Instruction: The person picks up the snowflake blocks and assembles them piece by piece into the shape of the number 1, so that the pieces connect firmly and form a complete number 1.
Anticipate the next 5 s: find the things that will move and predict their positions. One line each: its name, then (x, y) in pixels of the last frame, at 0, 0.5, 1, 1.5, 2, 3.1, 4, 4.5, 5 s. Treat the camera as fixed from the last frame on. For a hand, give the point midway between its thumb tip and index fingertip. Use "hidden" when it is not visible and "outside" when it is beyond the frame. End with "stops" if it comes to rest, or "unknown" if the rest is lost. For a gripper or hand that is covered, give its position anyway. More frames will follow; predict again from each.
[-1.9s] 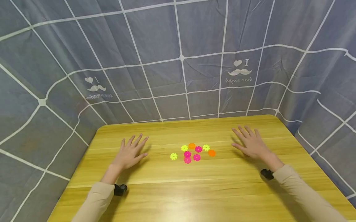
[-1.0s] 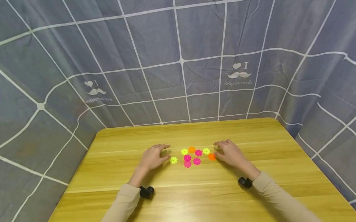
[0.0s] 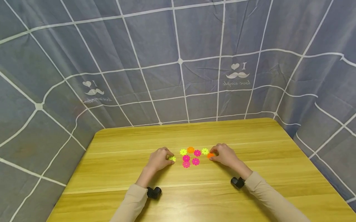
yellow snowflake block: (172, 159) (172, 159) (172, 158) (171, 157) (174, 150) (188, 150) stops
orange snowflake block: (211, 155) (211, 155) (211, 155) (212, 154) (207, 148) (194, 144) stops
left hand: (173, 160) (171, 160) (172, 159) (172, 159) (175, 151) (187, 148) stops
right hand: (209, 157) (209, 157) (209, 156) (209, 153) (204, 148) (193, 142) (192, 145) stops

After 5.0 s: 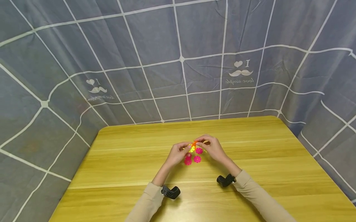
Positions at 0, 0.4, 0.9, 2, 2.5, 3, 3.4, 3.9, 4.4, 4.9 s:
yellow snowflake block: (192, 149) (188, 147) (184, 148) (184, 149) stops
yellow snowflake block: (206, 150) (206, 150) (206, 150) (208, 148) (207, 144) (202, 142) (200, 141) (196, 143) stops
right hand: (194, 143) (192, 142) (200, 142) (205, 150) (205, 144) (201, 141) (197, 139) (194, 141) stops

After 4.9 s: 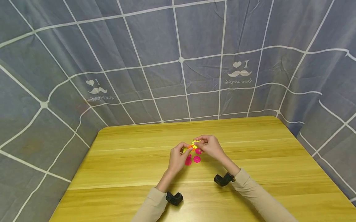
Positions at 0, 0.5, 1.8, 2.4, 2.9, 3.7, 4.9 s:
orange snowflake block: (190, 147) (191, 148) (185, 147) (181, 147) stops
yellow snowflake block: (194, 144) (194, 144) (189, 143) (185, 144) (186, 144) stops
pink snowflake block: (197, 159) (197, 159) (197, 159) (197, 159) (196, 160) (198, 156) (195, 140)
right hand: (192, 143) (193, 141) (197, 150) (195, 159) (195, 160) (196, 157) (193, 139)

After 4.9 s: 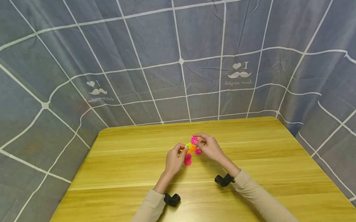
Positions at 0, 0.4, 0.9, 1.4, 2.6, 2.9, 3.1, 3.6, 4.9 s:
orange snowflake block: (182, 150) (183, 150) (189, 152) (190, 153) (188, 150) (188, 151) (187, 151) hidden (176, 152)
yellow snowflake block: (189, 146) (189, 146) (191, 145) (192, 146) (193, 148) (192, 148) (191, 148) (188, 149) (179, 148)
pink snowflake block: (195, 141) (195, 141) (195, 140) (196, 142) (196, 143) (196, 143) (195, 143) (192, 144) (184, 144)
right hand: (193, 140) (193, 140) (192, 140) (194, 142) (195, 143) (194, 143) (193, 142) (191, 144) (196, 151)

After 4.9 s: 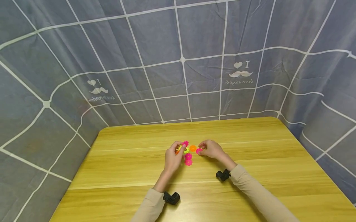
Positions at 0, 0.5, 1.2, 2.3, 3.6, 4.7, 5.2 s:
pink snowflake block: (185, 144) (184, 144) (184, 144) (184, 145) (186, 146) (184, 148) (179, 146)
pink snowflake block: (199, 150) (199, 149) (197, 142) (189, 140) (190, 143) (189, 145) (182, 143)
right hand: (197, 151) (198, 150) (194, 142) (187, 138) (188, 142) (189, 140) (189, 148)

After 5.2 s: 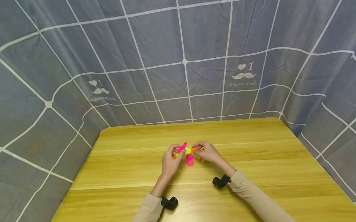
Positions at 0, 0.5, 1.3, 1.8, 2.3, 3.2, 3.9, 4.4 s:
pink snowflake block: (190, 157) (190, 157) (190, 157) (191, 157) (193, 157) (193, 144) stops
right hand: (191, 151) (188, 158) (188, 157) (188, 158) (189, 157) (190, 142) (189, 142) (189, 144)

